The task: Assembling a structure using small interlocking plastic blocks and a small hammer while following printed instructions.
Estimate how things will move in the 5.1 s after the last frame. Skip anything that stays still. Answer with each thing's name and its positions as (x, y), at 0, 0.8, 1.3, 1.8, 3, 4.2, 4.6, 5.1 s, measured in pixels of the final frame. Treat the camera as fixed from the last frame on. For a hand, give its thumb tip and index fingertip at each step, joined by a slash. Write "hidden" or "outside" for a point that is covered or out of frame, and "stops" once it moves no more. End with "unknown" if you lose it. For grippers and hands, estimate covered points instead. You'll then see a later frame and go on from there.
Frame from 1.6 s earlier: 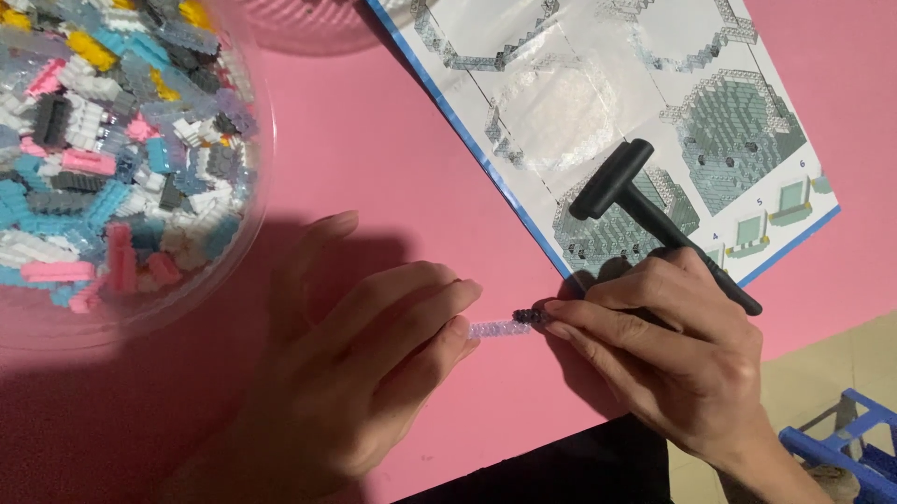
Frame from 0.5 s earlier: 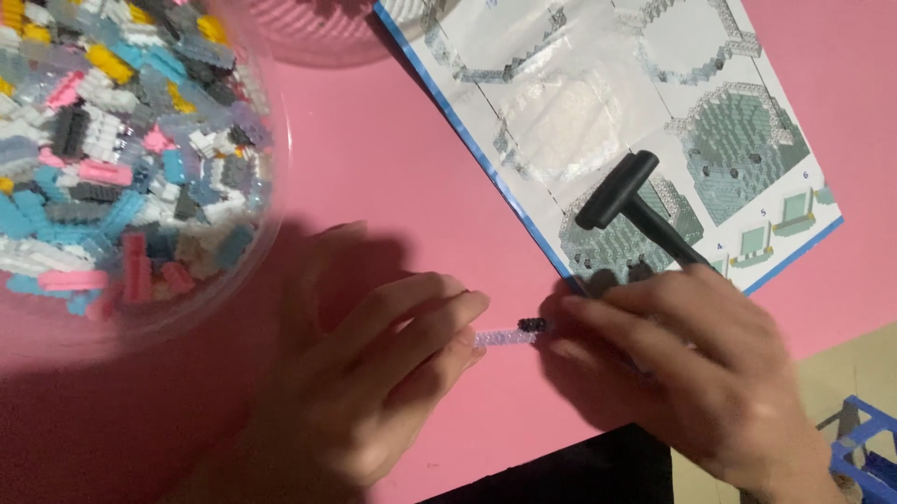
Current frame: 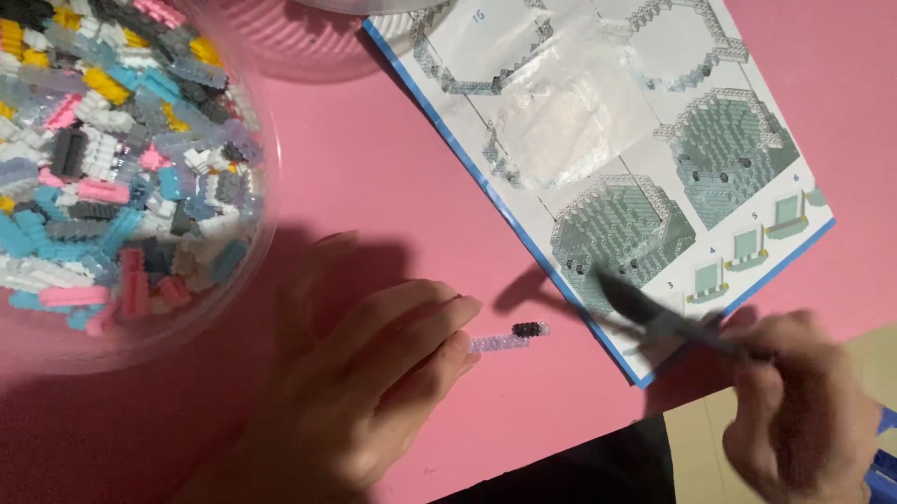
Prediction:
small black hammer: (680, 326) (675, 359) (753, 178) (756, 170) stops
translucent lilac and black block strip: (485, 343) (487, 347) (501, 344) (499, 336) (499, 333) (449, 296) (413, 306) (418, 294)
left hand: (471, 348)/(454, 353) (474, 356)/(456, 351) (452, 347)/(466, 336) (482, 340)/(469, 332) (477, 337)/(469, 329) (404, 316)/(436, 299) (394, 300)/(392, 319) (389, 290)/(395, 309)
right hand: (765, 349)/(751, 335) (773, 389)/(736, 366) (805, 218)/(831, 213) (518, 341)/(528, 312) (523, 340)/(543, 304) outside outside outside

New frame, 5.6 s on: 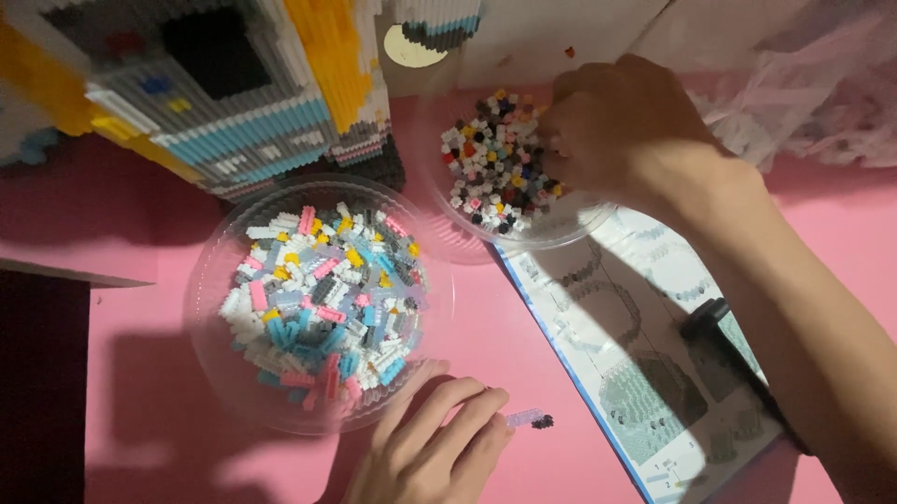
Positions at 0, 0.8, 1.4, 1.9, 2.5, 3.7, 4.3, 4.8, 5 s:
translucent lilac and black block strip: (512, 419) (509, 423) (516, 429) (531, 429) (524, 423) stops
tiny translucent block: hidden hidden hidden (587, 451) hidden hidden (558, 424) stops
left hand: (497, 410)/(494, 428) (485, 416)/(492, 435) (537, 459)/(516, 422) outside/(526, 439) (537, 442)/(526, 415) (521, 418)/(522, 415) (511, 419)/(517, 416) (514, 415)/(519, 415) (514, 411)/(519, 416)
right hand: (550, 159)/(560, 157) (560, 133)/(569, 167) (602, 480)/(595, 450) (587, 450)/(590, 435) (588, 445)/(590, 436) (578, 440)/(574, 419) (576, 445)/(566, 424) (571, 432)/(564, 419) (585, 445)/(567, 420)

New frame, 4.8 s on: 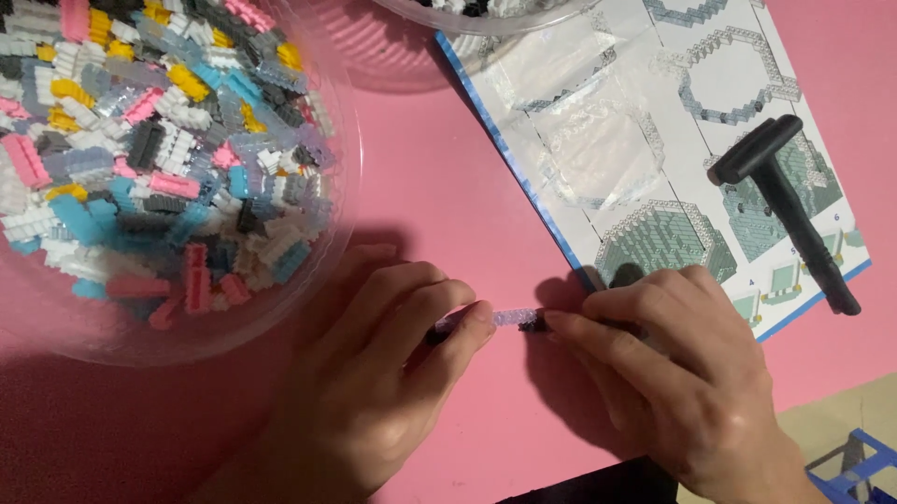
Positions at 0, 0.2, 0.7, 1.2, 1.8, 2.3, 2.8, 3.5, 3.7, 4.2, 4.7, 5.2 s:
small black hammer: (789, 210) (789, 210) (789, 210) (789, 210) (789, 210) (789, 210) (789, 210) (680, 382) (673, 379) (681, 376) (672, 381) (827, 210)
tiny translucent block: (545, 316) (546, 316) (548, 318) (542, 318) (542, 319) (546, 322) (552, 325) (559, 325) (556, 327) (555, 326) (554, 330) (557, 301)
left hand: (479, 315)/(485, 315) (479, 310)/(485, 317) (486, 311)/(483, 314) (483, 306)/(483, 311) (480, 302)/(482, 311) (483, 315)/(486, 314) (471, 305)/(481, 322) (497, 326)/(490, 316) (493, 322)/(486, 321) (493, 317)/(485, 318) (499, 335)/(488, 325) (498, 328)/(480, 309)
right hand: (560, 325)/(551, 310) (579, 342)/(555, 311) (585, 329)/(561, 311) (566, 327)/(552, 312) (563, 329)/(554, 308) (582, 338)/(557, 304) (717, 310)/(734, 247) (725, 396)/(692, 366) (724, 404)/(678, 370) (748, 408)/(687, 371) (748, 405)/(694, 365) (807, 254)/(828, 246)

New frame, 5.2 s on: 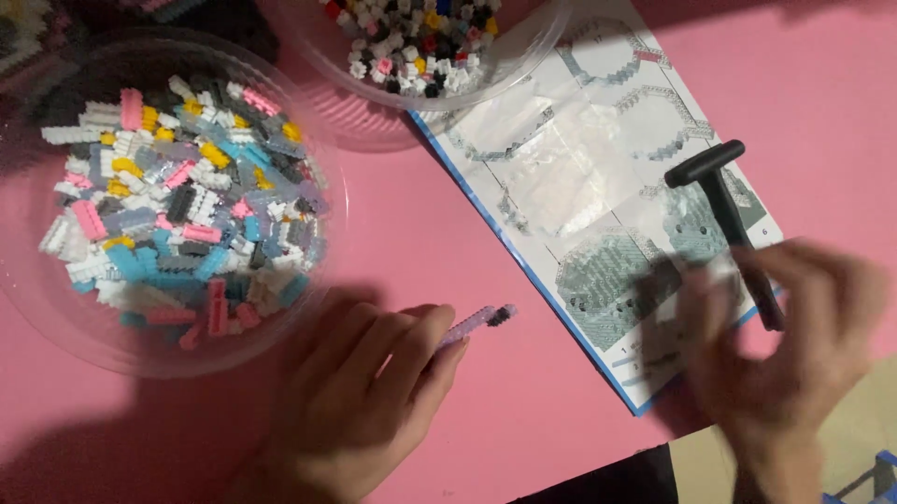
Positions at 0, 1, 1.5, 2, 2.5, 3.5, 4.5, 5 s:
translucent lilac and black block strip: (465, 328) (451, 346) (459, 305) (465, 317) (463, 312) (492, 315) (484, 315) (483, 322)
long translucent lilac block: hidden hidden hidden hidden hidden (616, 309) (577, 323) (563, 306)
left hand: (464, 336)/(447, 319) (478, 366)/(461, 267) (489, 378)/(436, 264) (502, 401)/(458, 275) (496, 418)/(453, 292) (517, 421)/(496, 297) (528, 405)/(503, 307) (496, 344)/(491, 327)
right hand: (725, 262)/(738, 253) (464, 359)/(482, 340) (506, 327)/(527, 314) (484, 358)/(483, 325) (258, 198)/(291, 171) (623, 325)/(627, 315) (577, 322)/(582, 296) (555, 324)/(573, 313)

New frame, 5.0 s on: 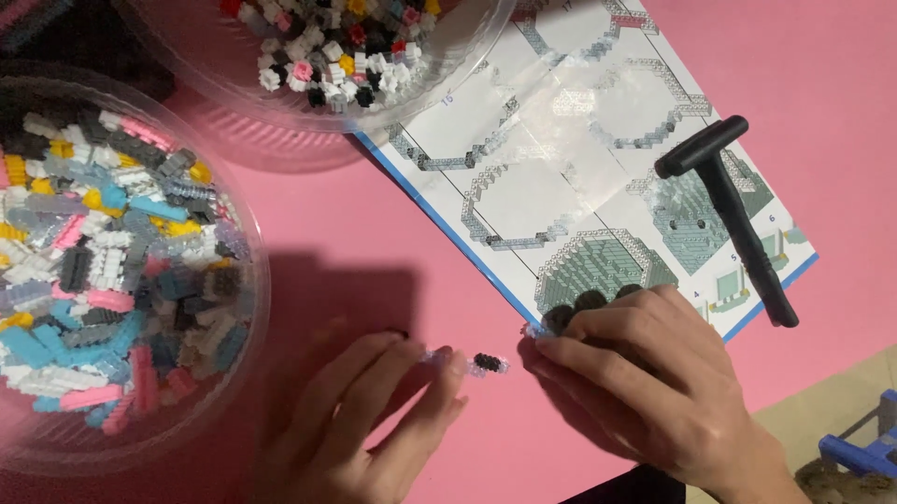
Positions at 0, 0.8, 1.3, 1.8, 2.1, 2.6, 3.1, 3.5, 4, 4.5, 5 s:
translucent lilac and black block strip: (446, 356) (431, 348) (423, 342) (415, 342) (414, 342) (416, 322) (416, 317) (418, 315) stops
long translucent lilac block: (534, 332) hidden hidden hidden hidden hidden (504, 372) (510, 366) (470, 367) stops
left hand: (463, 378)/(453, 363) (452, 390)/(436, 355) (451, 387)/(430, 343) (442, 384)/(425, 348) (442, 384)/(425, 345) (442, 389)/(427, 327) (439, 386)/(425, 327) (442, 383)/(428, 325) (448, 381)/(424, 320) stops
right hand: (527, 352)/(544, 341) (501, 377)/(521, 346) (489, 382)/(499, 362) (547, 402)/(509, 354) (563, 424)/(507, 366) (493, 396)/(479, 357) (496, 406)/(509, 345) (540, 391)/(501, 340) (486, 395)/(465, 343) stops

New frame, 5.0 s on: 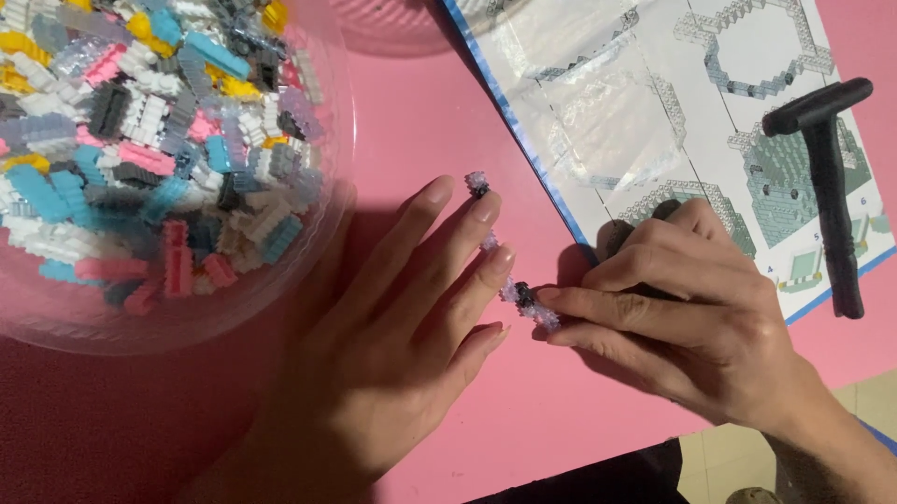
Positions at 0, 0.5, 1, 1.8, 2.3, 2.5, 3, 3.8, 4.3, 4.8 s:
translucent lilac and black block strip: (492, 246) (491, 246) (490, 249) (500, 291) (517, 305) (523, 305) (528, 297) (506, 285) (469, 265) (466, 274)
long translucent lilac block: (544, 318) (544, 317) (557, 311) (576, 300) (580, 306) (576, 301) (585, 289) (565, 281) (551, 275) (539, 286)
left hand: (505, 322)/(504, 252) (504, 322)/(503, 259) (509, 314)/(501, 260) (546, 345)/(520, 271) (549, 359)/(522, 276) (554, 366)/(522, 276) (558, 375)/(521, 279) (542, 399)/(552, 276) (536, 379)/(516, 271) (545, 361)/(523, 281)
right hand: (550, 348)/(538, 294) (544, 341)/(538, 290) (568, 316)/(545, 303) (550, 345)/(558, 311) (564, 341)/(560, 309) (545, 343)/(557, 304) (546, 329)/(572, 294) (582, 325)/(599, 283) (569, 316)/(586, 270) (649, 286)/(684, 259)

